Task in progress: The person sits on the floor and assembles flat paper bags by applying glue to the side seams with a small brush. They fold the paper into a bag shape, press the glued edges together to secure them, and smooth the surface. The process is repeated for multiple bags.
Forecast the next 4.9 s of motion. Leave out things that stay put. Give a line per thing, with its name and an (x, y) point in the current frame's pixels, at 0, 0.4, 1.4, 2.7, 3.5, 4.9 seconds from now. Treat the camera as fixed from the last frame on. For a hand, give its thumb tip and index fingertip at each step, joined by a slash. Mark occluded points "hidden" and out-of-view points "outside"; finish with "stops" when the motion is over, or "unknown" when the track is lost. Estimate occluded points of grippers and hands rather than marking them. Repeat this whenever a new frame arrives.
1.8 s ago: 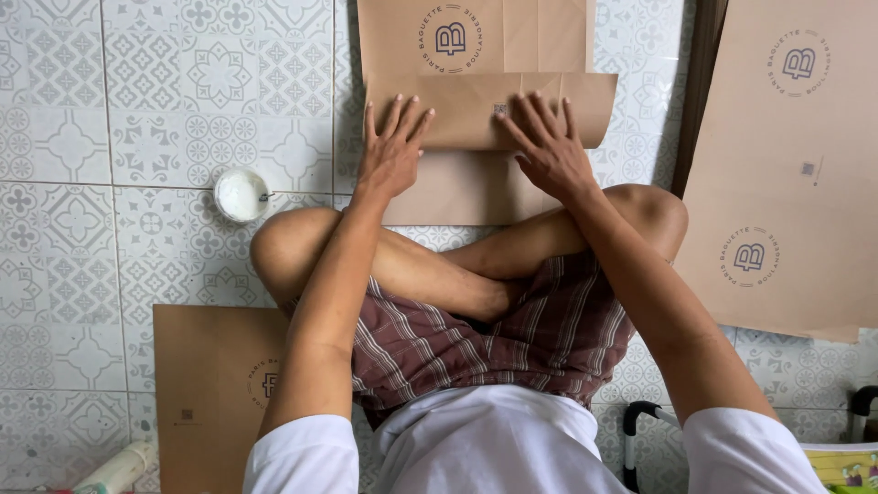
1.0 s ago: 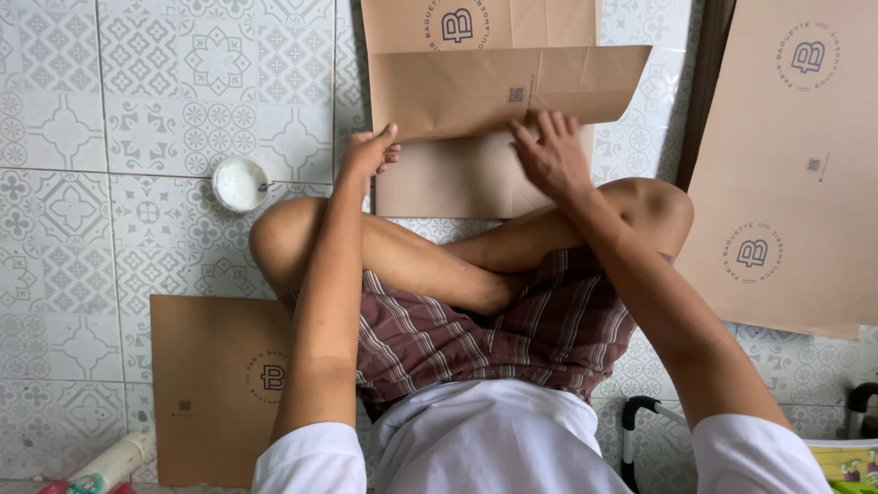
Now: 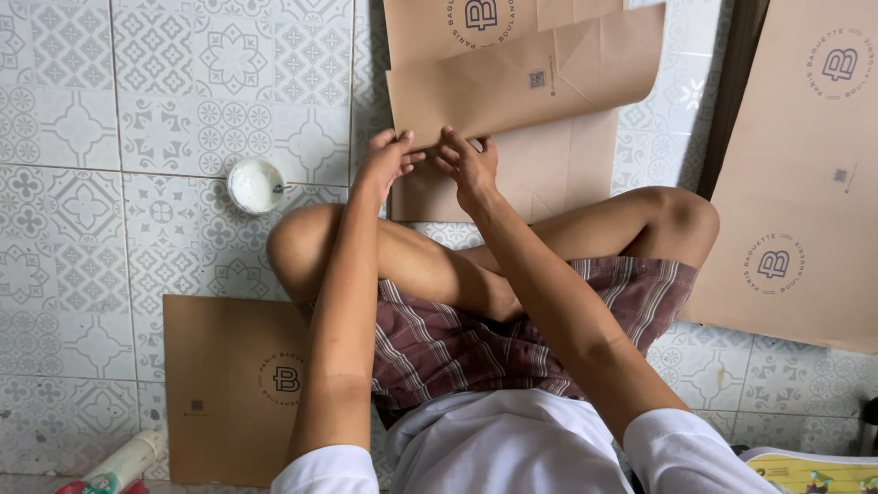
brown printed paper bag sheet: (508, 62) (508, 68) (506, 67) (504, 67) (503, 74) (497, 34)
left hand: (413, 132)/(412, 133) (416, 141)/(399, 133) (398, 126)/(376, 109) (397, 128)/(386, 124) (419, 147)/(410, 113) (493, 92)/(495, 56)
right hand: (442, 125)/(468, 129) (427, 135)/(450, 137) (492, 123)/(501, 132) (623, 119)/(620, 134) (553, 150)/(571, 115) (490, 81)/(499, 47)

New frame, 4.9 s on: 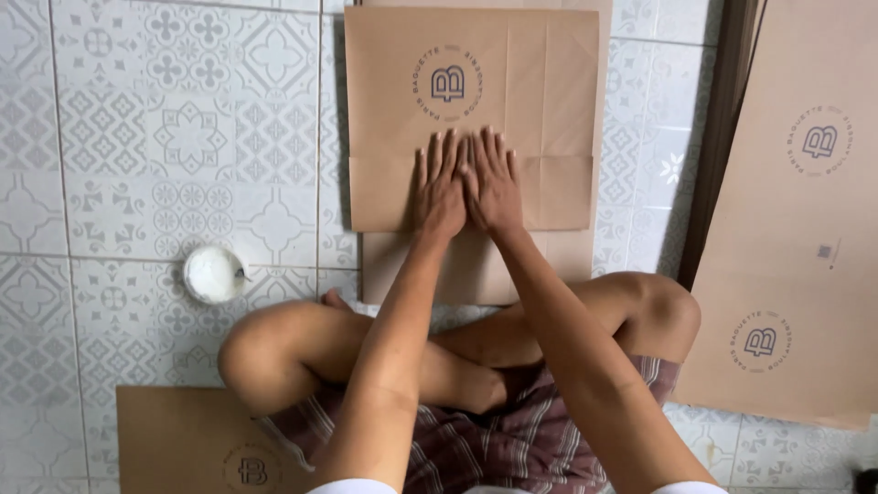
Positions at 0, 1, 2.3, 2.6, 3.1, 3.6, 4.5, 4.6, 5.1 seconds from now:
brown printed paper bag sheet: (472, 118) (472, 119) (473, 113) (470, 108) (475, 114) (479, 123) (485, 137) (484, 139) (482, 146)
left hand: (469, 176)/(470, 139) (435, 177)/(419, 138) (360, 214)/(345, 187) (353, 201)/(341, 186) (365, 204)/(353, 199) (350, 207)/(357, 206) (368, 220)/(360, 199) (371, 231)/(366, 211) (383, 263)/(384, 235)
right hand: (466, 165)/(475, 130) (521, 177)/(545, 137) (569, 205)/(586, 191) (571, 204)/(595, 192) (577, 203)/(595, 193) (636, 200)/(604, 210) (618, 221)/(629, 193) (613, 221)/(620, 194) (573, 236)/(577, 200)

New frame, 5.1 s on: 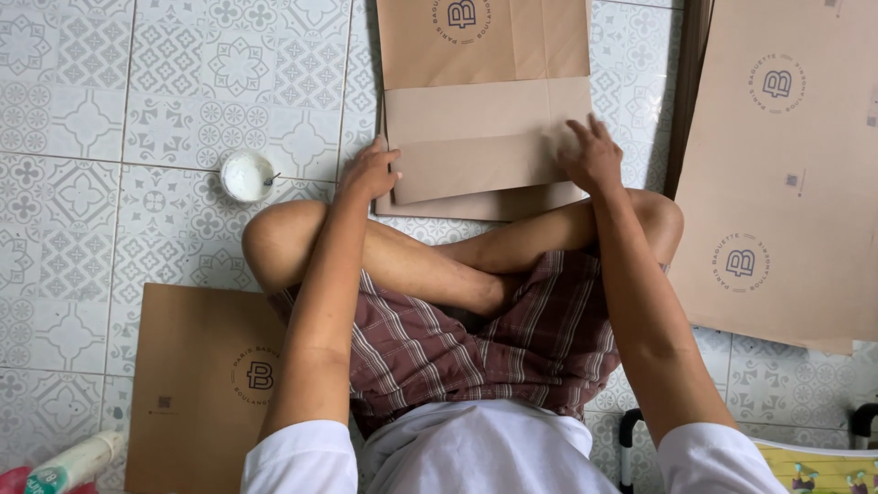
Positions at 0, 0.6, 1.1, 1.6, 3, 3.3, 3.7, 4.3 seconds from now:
white plastic glue cup: (247, 176) (247, 176) (247, 176) (255, 172) (397, 174) (348, 134) (257, 141) (299, 147)
small glue brush: (273, 177) (273, 177) (273, 177) (279, 175) (433, 162) (460, 137) (463, 116) (441, 133)
left hand: (399, 172)/(400, 152) (380, 144)/(383, 121) (250, 204)/(188, 176) (262, 184)/(209, 169) (391, 219)/(324, 156) (350, 181)/(269, 106) (275, 166)/(191, 118) (313, 172)/(249, 125)
right hand: (566, 154)/(569, 124) (538, 151)/(540, 134) (330, 143)/(326, 133) (281, 173)/(279, 164) (465, 168)/(463, 164) (486, 152)/(482, 153) (473, 126)/(468, 138) (446, 135)/(445, 146)

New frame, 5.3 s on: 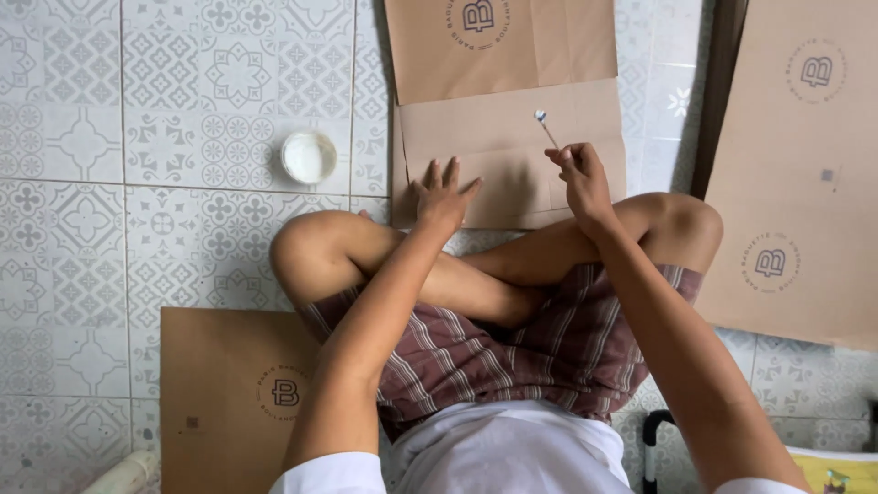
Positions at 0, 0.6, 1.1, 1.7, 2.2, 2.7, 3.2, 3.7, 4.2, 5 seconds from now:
brown printed paper bag sheet: (505, 99) (510, 116) (509, 116) (503, 91) (521, 96) (520, 101) (521, 101) (521, 102) (521, 103) (496, 115)
small glue brush: (550, 133) (540, 132) (542, 130) (532, 122) (487, 148) (482, 152) (488, 146) (478, 156) (489, 145) (597, 75)
left hand: (459, 223)/(479, 183) (449, 172)/(454, 154) (417, 120)/(393, 106) (424, 110)/(399, 99) (458, 135)/(438, 114) (448, 129)/(430, 115) (448, 131)/(428, 115) (448, 132)/(428, 116) (446, 135)/(423, 119) (409, 135)/(374, 105)
right hand: (567, 148)/(560, 155) (559, 149)/(548, 149) (556, 148)/(545, 150) (550, 140)/(541, 143) (510, 160)/(506, 155) (504, 163)/(500, 158) (507, 163)/(504, 157) (502, 168)/(497, 162) (511, 160)/(507, 157) (613, 91)/(606, 90)

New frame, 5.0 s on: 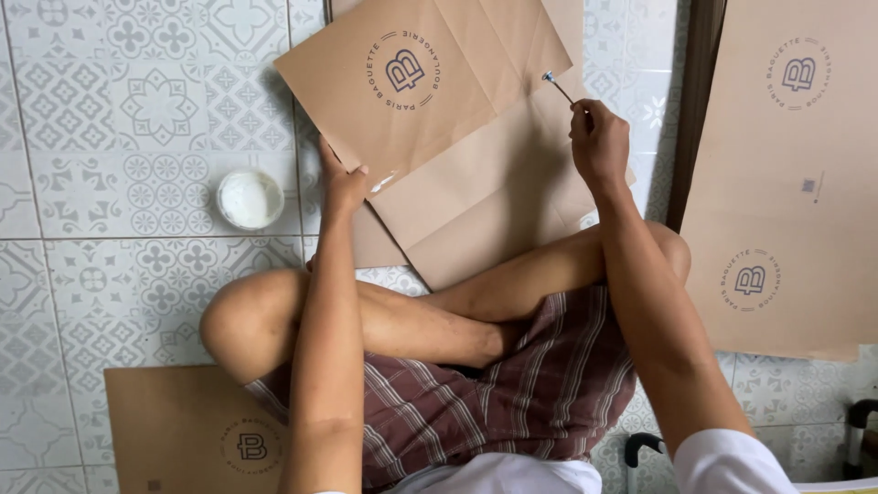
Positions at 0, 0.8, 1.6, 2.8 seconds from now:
small glue brush: (562, 92) (576, 81) (550, 96) (513, 122)
right hand: (580, 110)/(574, 107) (590, 101)/(580, 100) (571, 111)/(565, 109) (530, 141)/(527, 137)

